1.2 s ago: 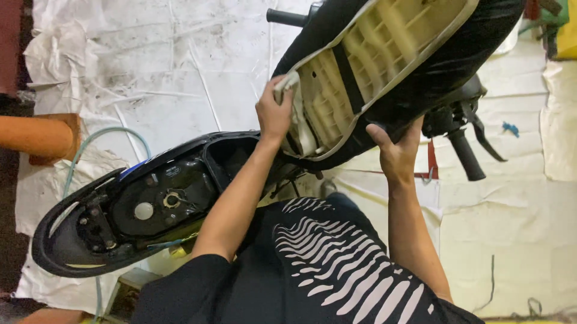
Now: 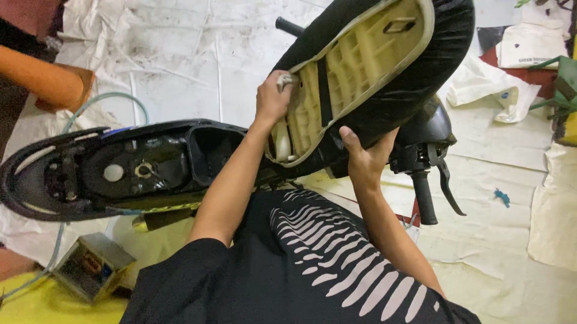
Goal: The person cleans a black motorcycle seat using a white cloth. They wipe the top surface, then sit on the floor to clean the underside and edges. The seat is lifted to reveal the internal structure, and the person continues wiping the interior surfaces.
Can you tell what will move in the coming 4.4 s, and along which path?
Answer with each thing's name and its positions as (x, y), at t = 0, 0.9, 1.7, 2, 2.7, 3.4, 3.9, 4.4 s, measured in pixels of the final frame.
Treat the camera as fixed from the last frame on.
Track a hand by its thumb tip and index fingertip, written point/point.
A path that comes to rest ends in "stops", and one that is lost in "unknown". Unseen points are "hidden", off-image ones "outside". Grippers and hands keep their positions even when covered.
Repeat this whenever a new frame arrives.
white cloth: (284, 85) (296, 94) (295, 132) (285, 119) (289, 128) (299, 120) (307, 64) (304, 68)
black motorcycle seat: (370, 76) (372, 79) (383, 70) (383, 60) (376, 58) (383, 60) (383, 59) (388, 63)
left hand: (293, 85)/(288, 75) (296, 96)/(298, 86) (305, 136)/(310, 126) (284, 117)/(286, 109) (298, 138)/(303, 129) (311, 128)/(320, 116) (311, 68)/(310, 53) (312, 72)/(312, 59)
right hand: (341, 131)/(383, 105) (354, 133)/(392, 115) (371, 123)/(397, 112) (361, 117)/(390, 103) (347, 117)/(368, 106) (353, 124)/(371, 116) (347, 124)/(371, 111) (349, 135)/(382, 114)

